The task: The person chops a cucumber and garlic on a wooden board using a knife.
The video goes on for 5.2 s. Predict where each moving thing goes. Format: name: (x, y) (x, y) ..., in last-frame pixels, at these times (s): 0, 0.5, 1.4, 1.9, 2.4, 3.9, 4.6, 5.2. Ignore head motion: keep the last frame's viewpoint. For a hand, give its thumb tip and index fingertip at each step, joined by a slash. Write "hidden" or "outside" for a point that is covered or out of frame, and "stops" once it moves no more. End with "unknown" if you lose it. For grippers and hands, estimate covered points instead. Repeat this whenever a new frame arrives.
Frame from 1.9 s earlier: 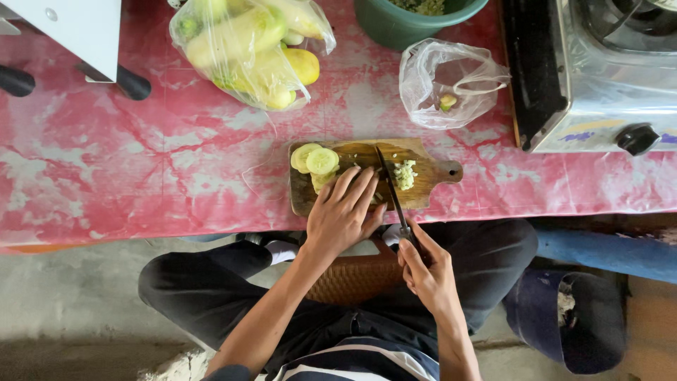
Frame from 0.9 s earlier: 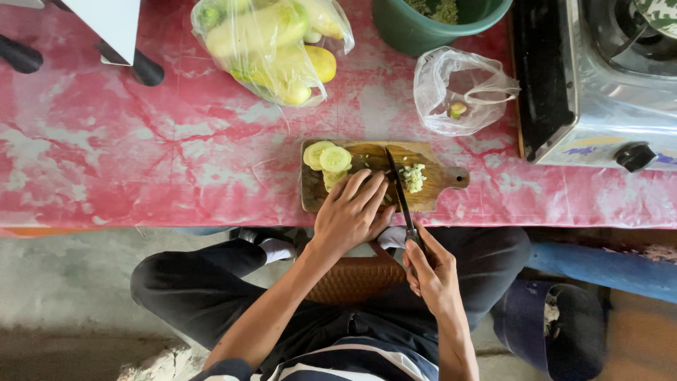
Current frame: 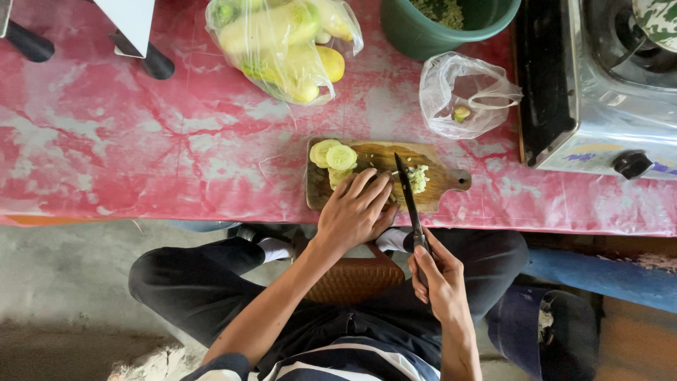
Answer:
left hand: (394, 207)/(385, 182) (396, 207)/(388, 181) (395, 207)/(387, 168) (395, 206)/(388, 174) (395, 206)/(387, 176) (395, 206)/(392, 178) (394, 205)/(386, 189) (389, 209)/(390, 190)

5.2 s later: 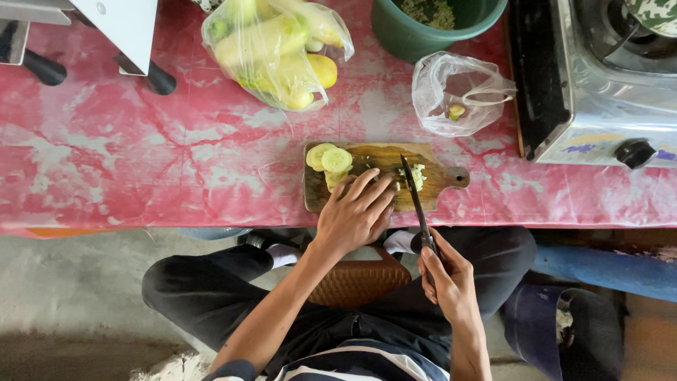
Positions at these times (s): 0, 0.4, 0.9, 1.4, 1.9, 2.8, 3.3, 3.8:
black-handled kitchen knife: (420, 214) (418, 214) (420, 214) (419, 214) (410, 217) (416, 214) (407, 217) (414, 215)
right hand: (425, 250)/(425, 228) (424, 252)/(425, 229) (425, 252)/(426, 228) (426, 253)/(426, 229) (417, 257)/(417, 233) (420, 251)/(423, 227) (414, 253)/(412, 231) (417, 251)/(422, 227)

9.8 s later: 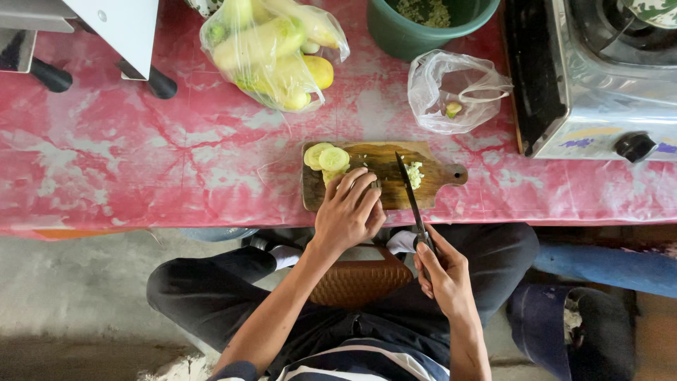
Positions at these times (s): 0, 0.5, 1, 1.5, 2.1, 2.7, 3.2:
black-handled kitchen knife: (416, 211) (415, 211) (415, 212) (418, 213) (419, 216) (413, 220) (405, 222)
right hand: (421, 246)/(421, 223) (420, 245)/(420, 223) (421, 247)/(419, 224) (424, 251)/(422, 227) (426, 254)/(421, 229) (420, 259)/(415, 234) (409, 256)/(407, 235)

